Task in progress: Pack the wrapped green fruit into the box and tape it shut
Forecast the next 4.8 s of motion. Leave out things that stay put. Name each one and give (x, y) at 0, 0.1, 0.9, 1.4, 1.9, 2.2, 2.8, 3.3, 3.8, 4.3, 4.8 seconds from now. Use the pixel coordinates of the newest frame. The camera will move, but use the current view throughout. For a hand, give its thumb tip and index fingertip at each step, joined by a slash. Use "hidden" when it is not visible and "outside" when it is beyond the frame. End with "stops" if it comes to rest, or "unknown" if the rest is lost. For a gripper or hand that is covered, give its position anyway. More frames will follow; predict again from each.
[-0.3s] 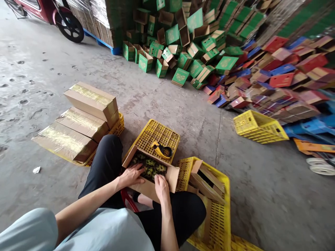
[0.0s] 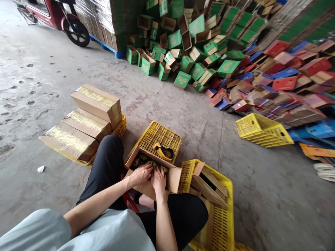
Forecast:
brown cardboard box: (152, 174) (152, 173) (151, 175) (151, 174) (152, 175) (154, 172) (153, 170) (154, 172) (153, 173) (153, 172) (154, 168)
left hand: (149, 174)/(152, 169) (148, 173)/(150, 165) (152, 175)/(159, 169) (154, 176)/(159, 172) (129, 160)/(129, 151) (133, 160)/(133, 158) (138, 165)/(139, 154) (136, 159)/(139, 158) (135, 159)/(137, 159) (135, 159)/(137, 158) (134, 151)/(137, 158)
right hand: (154, 173)/(153, 166) (153, 172)/(152, 167) (161, 178)/(160, 170) (158, 176)/(157, 171) (173, 191)/(171, 185) (165, 167)/(166, 158) (164, 166)/(169, 158) (175, 169)/(179, 165) (176, 184)/(173, 179) (170, 196)/(169, 181) (170, 186)/(169, 185)

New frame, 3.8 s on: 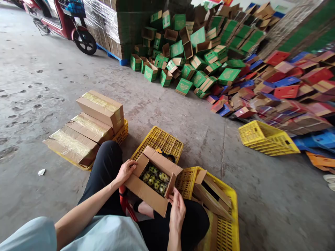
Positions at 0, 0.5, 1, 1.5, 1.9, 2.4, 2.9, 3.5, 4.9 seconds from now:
left hand: (135, 166)/(137, 165) (135, 166)/(138, 165) (135, 157)/(137, 164) (136, 168)/(135, 157) (135, 168)/(137, 159) (135, 168)/(137, 158) (136, 170)/(140, 160) (138, 169)/(142, 165) (142, 163)/(140, 155)
right hand: (177, 193)/(173, 188) (170, 206)/(169, 190) (171, 195)/(169, 193) (169, 189)/(177, 182) (182, 177)/(181, 174) (172, 184)/(173, 185) (172, 183)/(173, 185) (172, 184)/(173, 185) (171, 186)/(172, 184)

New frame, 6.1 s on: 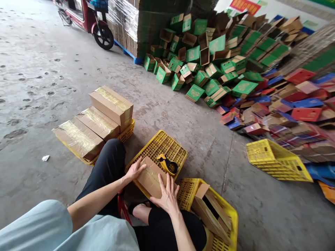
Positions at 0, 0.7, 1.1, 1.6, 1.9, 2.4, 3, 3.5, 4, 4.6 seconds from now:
yellow tape dispenser: (168, 165) (167, 164) (168, 161) (159, 175) (158, 174) (157, 176) (155, 175) (154, 176) (153, 177) (172, 178)
left hand: (146, 165)/(143, 158) (147, 166)/(145, 159) (147, 165)/(146, 159) (147, 165)/(145, 158) (141, 156)/(143, 159) (148, 164)/(146, 167) (148, 164)/(145, 166) (146, 163)/(144, 165) (145, 163)/(143, 165) (143, 176)/(144, 154)
right hand: (154, 197)/(160, 175) (164, 169)/(168, 166) (168, 163)/(171, 163) (159, 175)/(159, 176) (158, 175)/(160, 176) (156, 177)/(159, 179) (154, 175)/(159, 179) (153, 173)/(159, 181) (153, 174)/(157, 181) (171, 179)/(171, 181)

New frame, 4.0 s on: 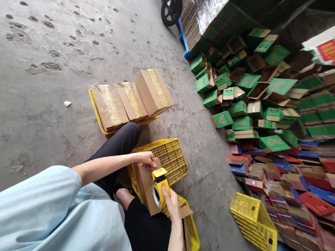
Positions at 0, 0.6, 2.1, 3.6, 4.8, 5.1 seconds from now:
yellow tape dispenser: (161, 187) (176, 197) (170, 204) (172, 202) stops
left hand: (158, 169)/(155, 168) (149, 177)/(157, 156) (141, 200)/(162, 187) (143, 196)/(165, 188) (140, 173)/(148, 162) (146, 166)/(149, 157)
right hand: (163, 185)/(161, 191) (176, 199)/(171, 197) (158, 208)/(168, 207) (171, 205)/(167, 200) (170, 200)/(161, 198) unknown

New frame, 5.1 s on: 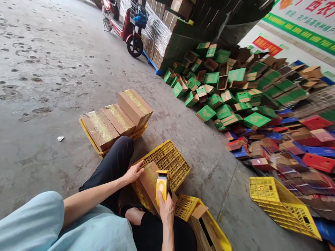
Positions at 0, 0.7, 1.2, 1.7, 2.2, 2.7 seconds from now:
yellow tape dispenser: (173, 193) (165, 192) (158, 178) (160, 175) (154, 167) (153, 167)
left hand: (144, 170)/(145, 162) (155, 171)/(155, 172) (151, 162)/(149, 161) (145, 156)/(141, 157) (145, 158)/(143, 158) (142, 165)/(143, 164)

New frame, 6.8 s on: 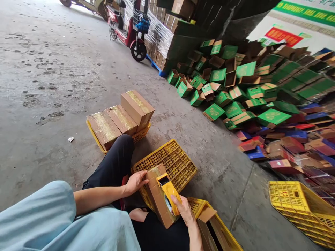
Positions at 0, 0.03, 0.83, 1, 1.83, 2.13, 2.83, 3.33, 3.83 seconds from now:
brown cardboard box: (162, 196) (162, 195) (159, 196) (158, 195) (159, 195) (160, 194) (155, 185) stops
yellow tape dispenser: (169, 194) (169, 193) (164, 194) (165, 193) (172, 206) (171, 205) (167, 201) (164, 197) (167, 205)
left hand: (148, 179)/(149, 173) (148, 179)/(148, 174) (154, 170)/(153, 166) (155, 169)/(153, 165) (155, 179)/(160, 170) (153, 203)/(164, 181) (151, 189)/(162, 179) (151, 190)/(162, 179) (147, 192)/(163, 179)
right hand: (171, 194)/(171, 200) (171, 194)/(171, 200) (166, 198)/(168, 202) (166, 197)/(168, 201) (174, 208)/(174, 214) (173, 206)/(174, 213) unknown

